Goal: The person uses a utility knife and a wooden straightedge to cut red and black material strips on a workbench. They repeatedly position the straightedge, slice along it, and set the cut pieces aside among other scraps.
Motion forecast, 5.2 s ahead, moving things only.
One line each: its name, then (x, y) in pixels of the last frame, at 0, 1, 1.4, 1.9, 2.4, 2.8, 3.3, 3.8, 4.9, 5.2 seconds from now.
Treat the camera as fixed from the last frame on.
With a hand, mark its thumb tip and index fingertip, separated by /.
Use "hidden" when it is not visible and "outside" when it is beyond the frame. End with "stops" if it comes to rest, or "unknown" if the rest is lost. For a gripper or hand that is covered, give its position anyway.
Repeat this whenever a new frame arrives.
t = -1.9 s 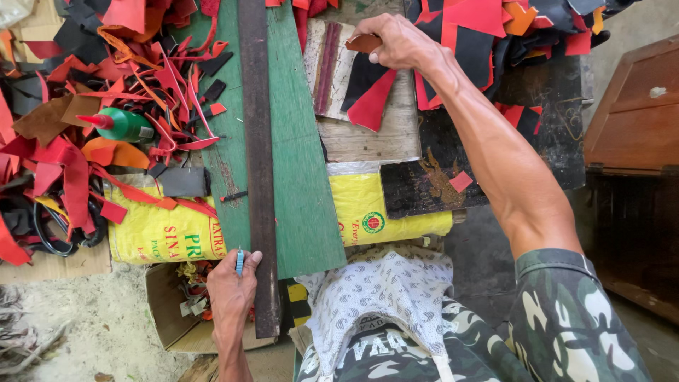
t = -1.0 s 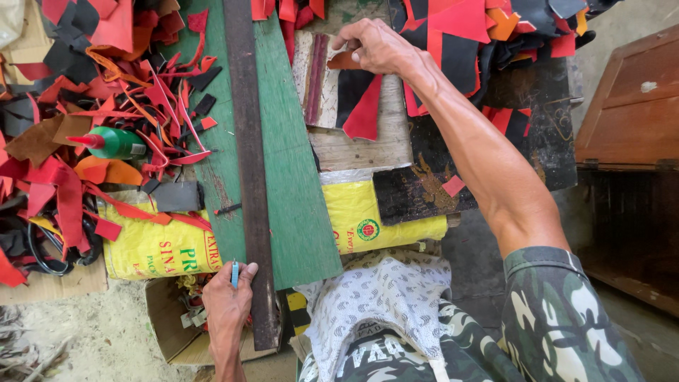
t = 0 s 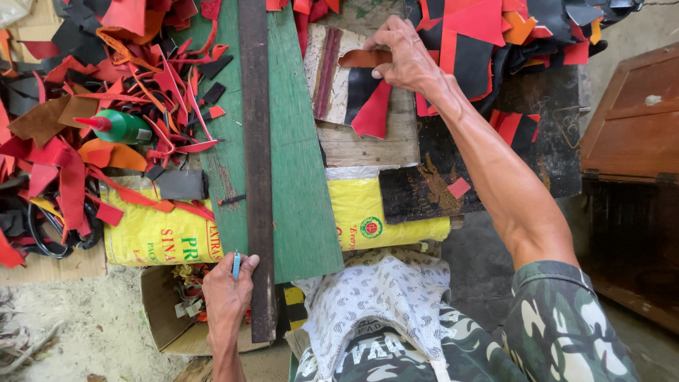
blue utility knife: (236, 264) (236, 264) (237, 262) (239, 265) (237, 271) (235, 280) (233, 288) (235, 305) (229, 316) (227, 314)
black leather piece with red triangle: (368, 102) (367, 101) (365, 98) (364, 102) (362, 102) (362, 110) (364, 110) (362, 110) (360, 113) (359, 117)
left hand: (253, 258)/(245, 267) (253, 257)/(246, 266) (254, 257)/(246, 264) (254, 258)/(248, 266) (253, 262)/(245, 268) (252, 269)/(243, 276) (251, 275)/(242, 280) (253, 290)/(245, 295) (246, 299)/(235, 305) (244, 297)/(233, 302)
right hand: (374, 75)/(368, 47) (373, 148)/(365, 108) (372, 127)/(363, 109) (355, 89)/(364, 60) (345, 125)/(357, 59) (351, 109)/(362, 69) (350, 129)/(360, 63) (350, 130)/(361, 57) (349, 126)/(354, 63) (351, 130)/(356, 74)

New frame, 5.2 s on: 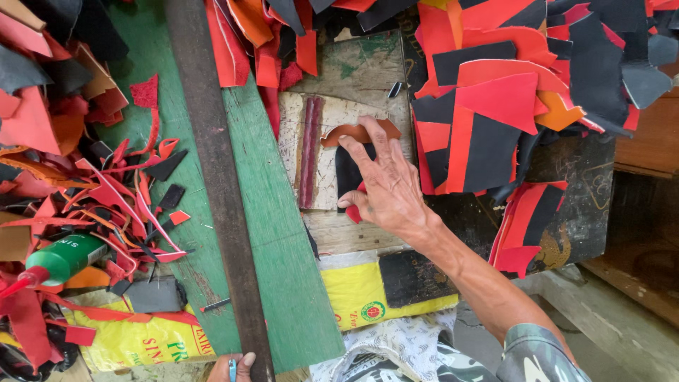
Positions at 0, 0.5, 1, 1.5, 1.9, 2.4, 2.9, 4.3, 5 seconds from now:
blue utility knife: (232, 369) (230, 369) (231, 367) (235, 351) (238, 345) (224, 357) outside (276, 339) (276, 335)
long dark straightedge: (225, 196) (225, 196) (225, 196) (225, 196) (225, 196) (259, 208) (274, 228) (296, 204) (298, 206)
brown leather strip: (361, 133) (363, 151) (364, 133) (362, 129) (363, 123) (320, 149) (265, 142) (245, 154) (245, 154)
black leather piece with red triangle: (351, 178) (357, 182) (354, 179) (352, 182) (363, 182) (328, 218) (273, 208) (267, 221) (266, 222)
left hand: (247, 348)/(237, 354) (245, 345)/(236, 351) (247, 346)/(238, 352) (251, 340)/(244, 347) (252, 336)/(244, 343) (244, 350)/(249, 339) (259, 379)/(273, 366) (284, 329)/(282, 344) (286, 327)/(283, 343)
right hand: (344, 203)/(344, 142) (342, 202)/(344, 168) (342, 202)/(352, 156) (348, 192)/(353, 130) (358, 183)/(397, 142) (354, 202)/(350, 169) (287, 190)/(284, 156) (284, 224)/(237, 156) (286, 225)/(236, 157)

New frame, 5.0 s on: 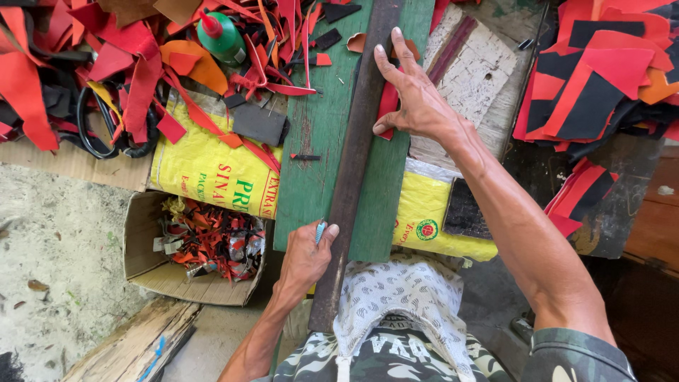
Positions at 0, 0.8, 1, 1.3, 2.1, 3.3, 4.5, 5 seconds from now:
blue utility knife: (320, 230) (328, 226) (332, 223) (333, 221) (336, 221) (290, 204) (360, 36) (362, 41)
long dark straightedge: (355, 151) (358, 144) (358, 140) (356, 137) (360, 143) (357, 137) (348, 142) (347, 144)
brown leather strip: (388, 47) (397, 40) stops
black leather piece with red triangle: (388, 103) (393, 92) (396, 87) (395, 87) (397, 94) stops
left hand: (336, 225)/(322, 242) (341, 220)/(329, 234) (347, 217)/(334, 232) (347, 217)/(335, 230) (350, 220)/(336, 231) (306, 198)/(301, 203) (363, 35)/(362, 60) (363, 43)/(357, 58)
right hand: (377, 132)/(377, 47) (406, 48)/(418, 32) (406, 43)/(417, 25) (406, 42)/(417, 17) (369, 121)/(375, 42) (367, 118)/(373, 41) (369, 122)/(374, 37) (371, 122)/(373, 39)

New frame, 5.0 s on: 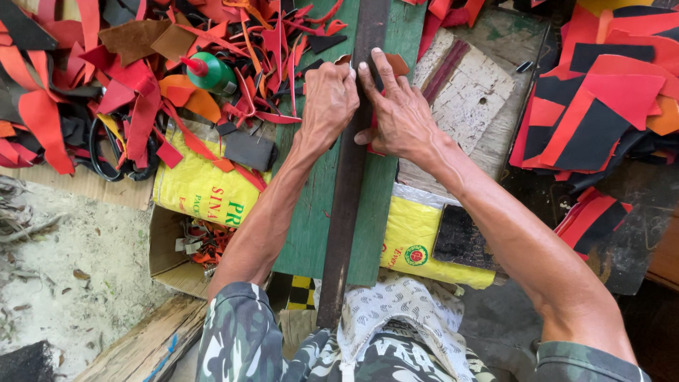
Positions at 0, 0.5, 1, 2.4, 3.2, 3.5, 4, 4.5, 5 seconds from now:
blue utility knife: (351, 68) (347, 105) (342, 143) (350, 68) (349, 83) (346, 111) (338, 164) (348, 65) (351, 69)
left hand: (352, 70)/(347, 84) (348, 106)/(343, 116) (341, 145)/(340, 144) (352, 68)/(344, 86) (349, 86)/(343, 99) (345, 114)/(342, 124) (338, 168)/(338, 169) (348, 65)/(349, 80) (352, 69)/(347, 86)

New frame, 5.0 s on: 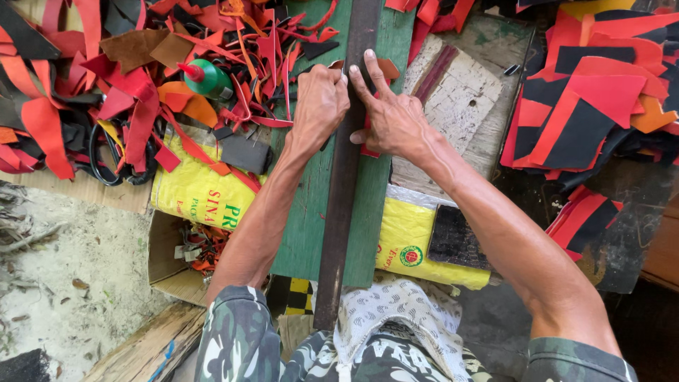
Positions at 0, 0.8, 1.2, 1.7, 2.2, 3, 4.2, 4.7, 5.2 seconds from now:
blue utility knife: (344, 74) (338, 129) (322, 149) (277, 31) (327, 215) (288, 207) (297, 207) (285, 208) (279, 210)
long dark straightedge: (346, 162) (347, 163) (346, 162) (344, 161) (347, 157) (335, 134) (340, 152) (333, 149) (328, 151)
brown leather strip: (382, 70) (382, 70) (382, 70) (384, 72) (386, 73) (589, 81) (559, 84) stops
black leather piece with red triangle: (368, 127) (368, 127) (368, 127) (375, 121) (375, 118) (548, 131) (529, 127) stops
black leather piece with red stripe: hidden hidden hidden hidden hidden hidden (387, 19) (386, 111) (408, 109)
left hand: (345, 75)/(340, 91) (338, 131)/(333, 140) (321, 157)/(325, 159) (290, 55)/(276, 44) (351, 228)/(323, 212) (308, 201)/(300, 208) (319, 203)/(312, 213) (309, 201)/(304, 210) (305, 204)/(299, 211)
right hand: (358, 145)/(355, 67) (358, 141)/(353, 65) (358, 141)/(356, 65) (355, 138)/(382, 55) (379, 92)/(394, 48) (620, 69)/(655, 35) (412, 74)/(420, 72) (400, 124)/(407, 131) (421, 122)/(424, 126)

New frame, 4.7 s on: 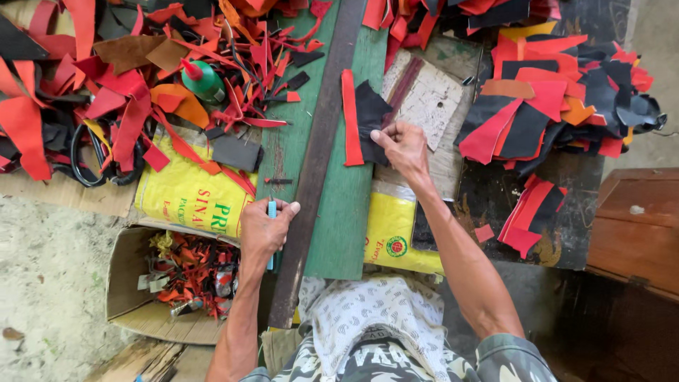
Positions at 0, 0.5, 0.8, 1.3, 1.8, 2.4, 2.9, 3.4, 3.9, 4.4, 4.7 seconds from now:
black leather piece with red stripe: (364, 120) (384, 117) (427, 121) (424, 121) (428, 124) (425, 123) (425, 125) (420, 116) (421, 118) stops
right hand: (376, 132)/(383, 138) (396, 128)/(398, 133) (435, 138)/(438, 144) (430, 138)/(434, 141) (437, 140)/(438, 145) (425, 142)/(433, 142) (427, 144)/(435, 146) (424, 134)/(432, 134) (428, 135)/(432, 140) (430, 134)/(432, 140) (431, 137)/(438, 140)

